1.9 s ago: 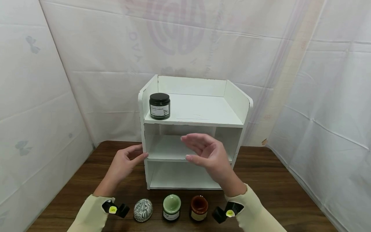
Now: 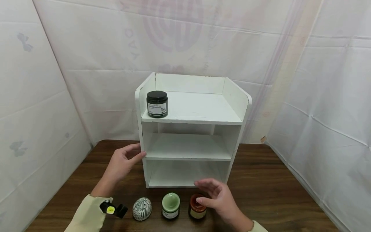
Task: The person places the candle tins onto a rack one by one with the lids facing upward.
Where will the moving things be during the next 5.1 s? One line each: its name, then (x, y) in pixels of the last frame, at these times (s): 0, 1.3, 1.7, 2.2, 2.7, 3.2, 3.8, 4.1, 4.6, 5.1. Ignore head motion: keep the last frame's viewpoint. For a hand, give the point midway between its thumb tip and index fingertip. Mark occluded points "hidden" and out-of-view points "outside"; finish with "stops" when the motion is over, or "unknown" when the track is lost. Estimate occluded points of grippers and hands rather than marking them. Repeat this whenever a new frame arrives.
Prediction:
amber candle jar with black lid: (197, 207) (198, 206) (198, 206) (198, 206) (199, 203) (200, 200) (199, 198) (199, 198) (198, 197) (196, 197)
right hand: (193, 192) (192, 204) (191, 204) (191, 205) (193, 200) (193, 199) stops

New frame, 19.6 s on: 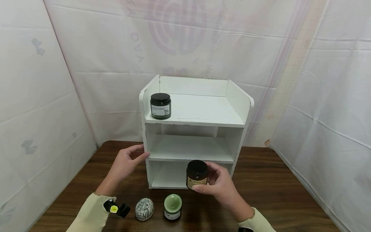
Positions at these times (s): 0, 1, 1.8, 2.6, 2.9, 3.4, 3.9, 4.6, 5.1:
amber candle jar with black lid: (197, 175) (200, 165) (201, 161) (200, 157) (200, 155) (197, 151) (195, 145) (194, 137) (192, 130)
right hand: (190, 176) (192, 166) (193, 161) (192, 157) (192, 155) (189, 151) (187, 145) (186, 138) (184, 132)

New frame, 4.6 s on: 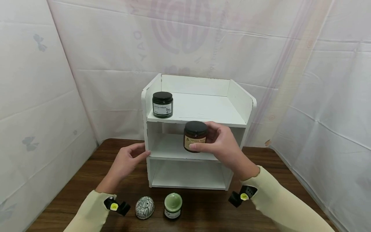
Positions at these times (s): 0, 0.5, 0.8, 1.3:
amber candle jar with black lid: (195, 137) (194, 129) (192, 126) (190, 119)
right hand: (188, 137) (186, 131) (185, 126) (182, 119)

